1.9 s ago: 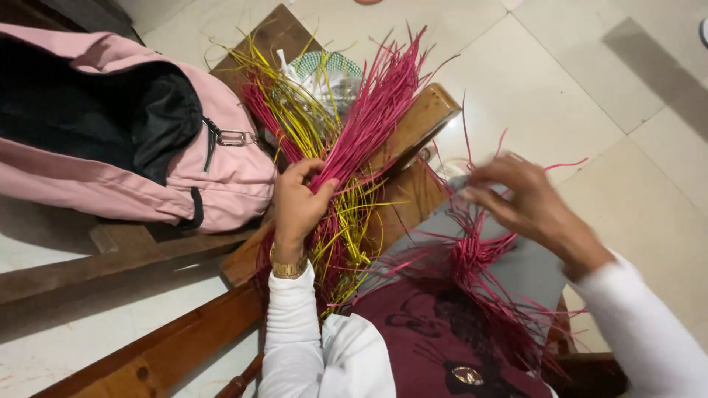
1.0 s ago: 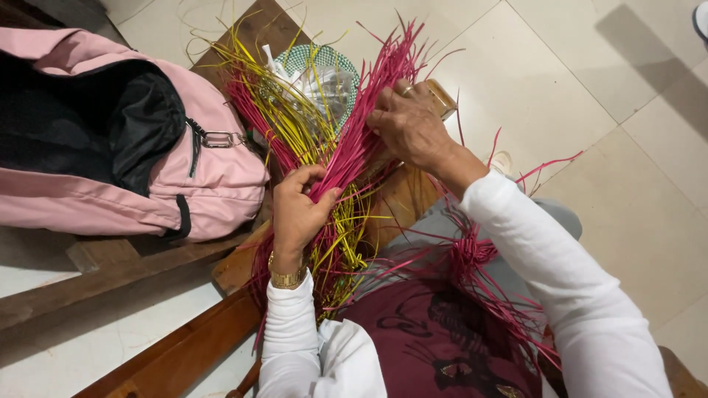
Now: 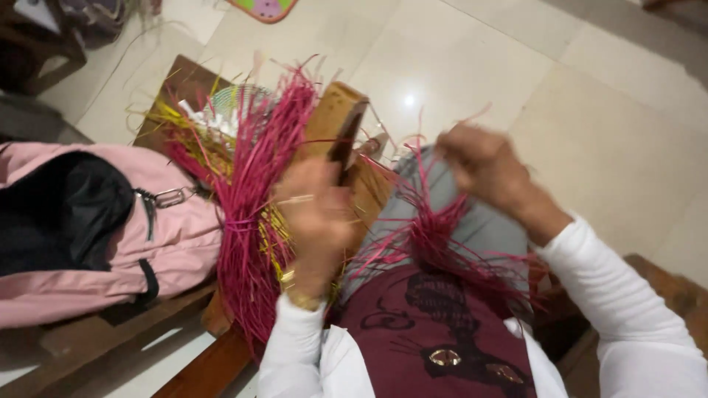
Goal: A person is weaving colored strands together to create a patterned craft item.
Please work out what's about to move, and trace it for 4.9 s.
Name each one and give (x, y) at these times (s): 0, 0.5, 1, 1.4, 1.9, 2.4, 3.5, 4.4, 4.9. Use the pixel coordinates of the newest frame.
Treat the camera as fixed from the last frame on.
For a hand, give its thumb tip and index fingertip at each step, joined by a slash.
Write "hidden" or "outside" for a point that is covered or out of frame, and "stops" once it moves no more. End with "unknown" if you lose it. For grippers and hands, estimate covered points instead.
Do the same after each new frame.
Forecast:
single pink straw strand: (382, 142) (505, 189) (471, 214) (546, 205) (500, 183) (468, 44) hidden hidden hidden
left hand: (325, 190)/(322, 167) (440, 196)/(443, 198) (446, 221)/(451, 218) (445, 243)/(460, 243) (382, 231)/(391, 231) (469, 197)/(472, 193) (416, 205)/(413, 207) (423, 218)/(428, 221) (423, 219)/(427, 221)
right hand: (458, 152)/(441, 150) (577, 201)/(571, 201) (517, 207)/(506, 201) (484, 205)/(487, 210) (629, 148)/(624, 153) (472, 187)/(468, 187) (492, 205)/(496, 188) (437, 216)/(433, 200) (442, 221)/(434, 222)

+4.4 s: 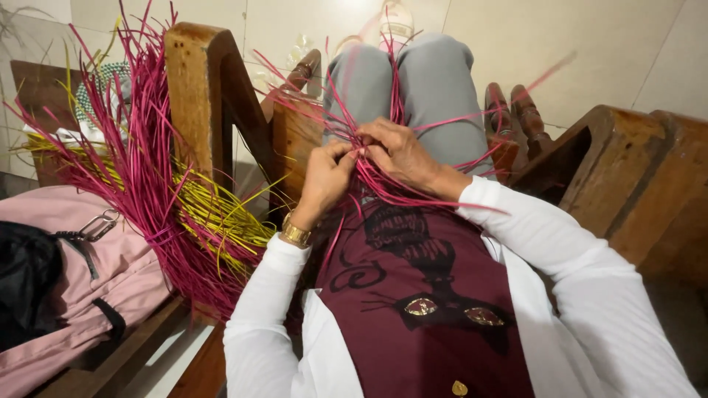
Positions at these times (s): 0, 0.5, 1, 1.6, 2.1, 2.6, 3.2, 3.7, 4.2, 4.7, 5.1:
pink woven straw piece: (365, 153) (370, 156) (372, 151) (373, 159) (380, 160) (381, 163) (381, 173) (379, 167) (380, 156) stops
left hand: (356, 153)/(362, 154) (358, 153)/(364, 153) (361, 154)/(366, 151) (362, 156)/(364, 159) (366, 161)/(370, 162) (367, 162)/(370, 164) (364, 163)/(361, 169) (363, 160)/(367, 162) (356, 156)/(358, 165) (358, 150)/(357, 165) (353, 151)/(351, 165)
right hand: (366, 147)/(354, 132) (367, 156)/(363, 158) (366, 148)/(362, 142) (367, 160)/(364, 162) (374, 158)/(379, 174) (371, 164)/(374, 177) (388, 120)/(382, 139) (381, 174)/(388, 167) (371, 184)/(384, 184) (361, 197)/(379, 189) (462, 208)/(447, 193)

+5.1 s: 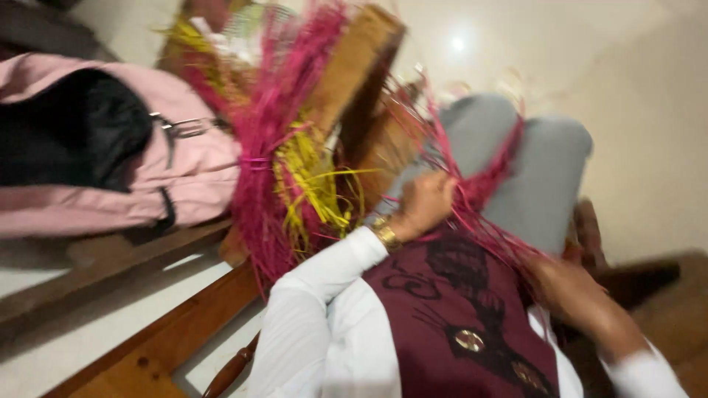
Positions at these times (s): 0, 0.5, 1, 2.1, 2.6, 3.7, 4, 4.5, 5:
single pink straw strand: hidden hidden (290, 117) (424, 42) (482, 182) (512, 169) (693, 176) (494, 192) (575, 167)
left hand: (452, 180)/(443, 192) (322, 143)/(323, 129) (262, 141)/(261, 133) (265, 144)/(229, 126) (475, 215)/(481, 217) (429, 150)/(432, 149) (438, 164)/(443, 163) (474, 221)/(482, 223) (412, 209)/(419, 214)
right hand: (524, 277)/(515, 257) (528, 194)/(535, 158) (317, 122)/(309, 109) (465, 22)/(468, 13) (500, 162)/(497, 159) (577, 193)/(568, 194) (621, 160)/(604, 154) (515, 173)/(520, 184) outside

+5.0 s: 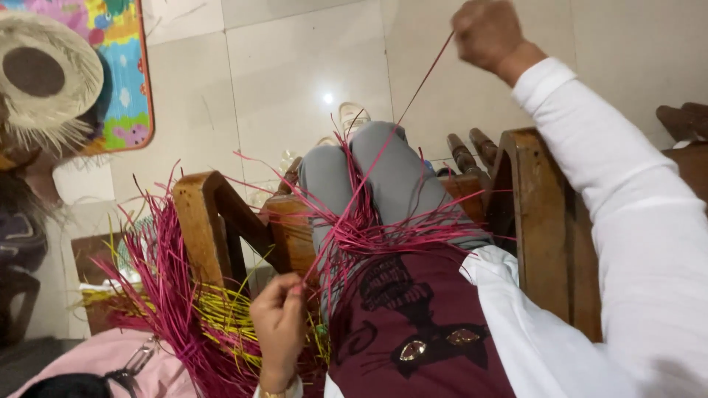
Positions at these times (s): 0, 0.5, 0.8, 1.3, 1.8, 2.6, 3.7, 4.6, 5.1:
single pink straw strand: (378, 157) (329, 226) (349, 211) (360, 207) (352, 187) hidden (290, 221) hidden hidden
left hand: (298, 285)/(306, 284) (343, 224)/(345, 241) (352, 225)/(351, 213) (353, 216)/(357, 209) (284, 206)/(286, 202) (224, 226)/(228, 221) (193, 243)/(217, 236) (332, 223)/(337, 225) (331, 224)/(336, 227)
right hand: (470, 32)/(467, 42) (350, 218)/(346, 211) (357, 219)/(351, 213) (368, 205)/(366, 206) (426, 171)/(426, 176) (531, 41)/(516, 53) (348, 199)/(345, 202) (339, 226)/(338, 219) (327, 225)/(323, 220)

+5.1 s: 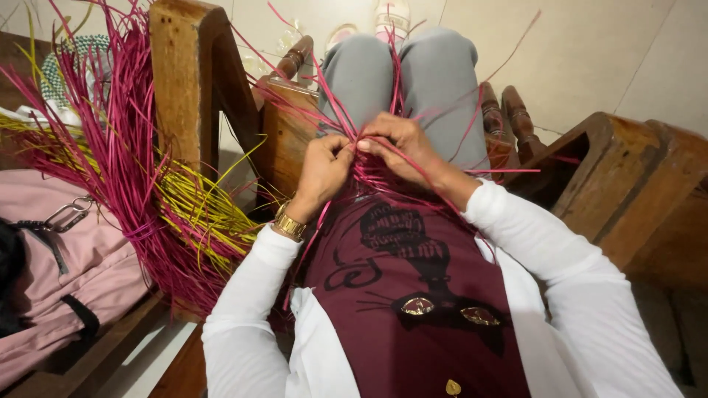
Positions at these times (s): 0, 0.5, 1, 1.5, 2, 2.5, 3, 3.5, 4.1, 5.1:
pink woven straw piece: (367, 161) (366, 160) (374, 155) (378, 161) (378, 152) (383, 131) (384, 131) (386, 137) (377, 137) (383, 138)
left hand: (351, 146)/(356, 151) (355, 153)/(361, 150) (364, 160)/(366, 154) (363, 156)/(365, 155) (356, 146)/(360, 162) (368, 131)/(371, 129) (372, 135)/(368, 134) (376, 138)/(360, 119) (354, 141)/(367, 143) (366, 137)/(371, 142)
right hand: (359, 150)/(356, 142) (362, 154)/(352, 153) (360, 129)/(354, 132) (383, 173)/(389, 179) (372, 179)/(383, 167) (382, 163)/(385, 148) (380, 135)/(372, 127) (283, 196)/(286, 206) (357, 138)/(354, 129) (389, 148)/(391, 156)

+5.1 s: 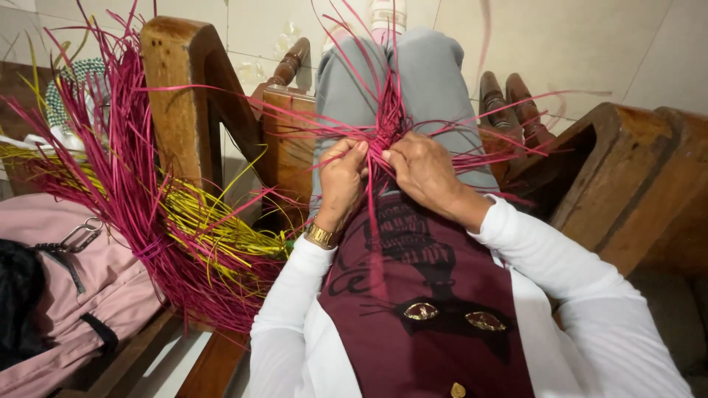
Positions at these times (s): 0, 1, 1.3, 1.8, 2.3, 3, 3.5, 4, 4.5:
left hand: (364, 144)/(369, 148) (367, 148)/(371, 152) (359, 153)/(367, 146) (362, 144)/(369, 149) (360, 151)/(370, 151) (376, 132)/(368, 158) (371, 146)/(376, 150) (374, 143)/(377, 148) (351, 142)/(354, 145)
right hand: (387, 154)/(390, 161) (369, 143)/(351, 136) (356, 147)/(350, 147) (381, 158)/(371, 162) (356, 146)/(356, 143) (381, 184)/(376, 184) (388, 162)/(392, 163) (397, 174)/(390, 180) (388, 153)/(379, 147)

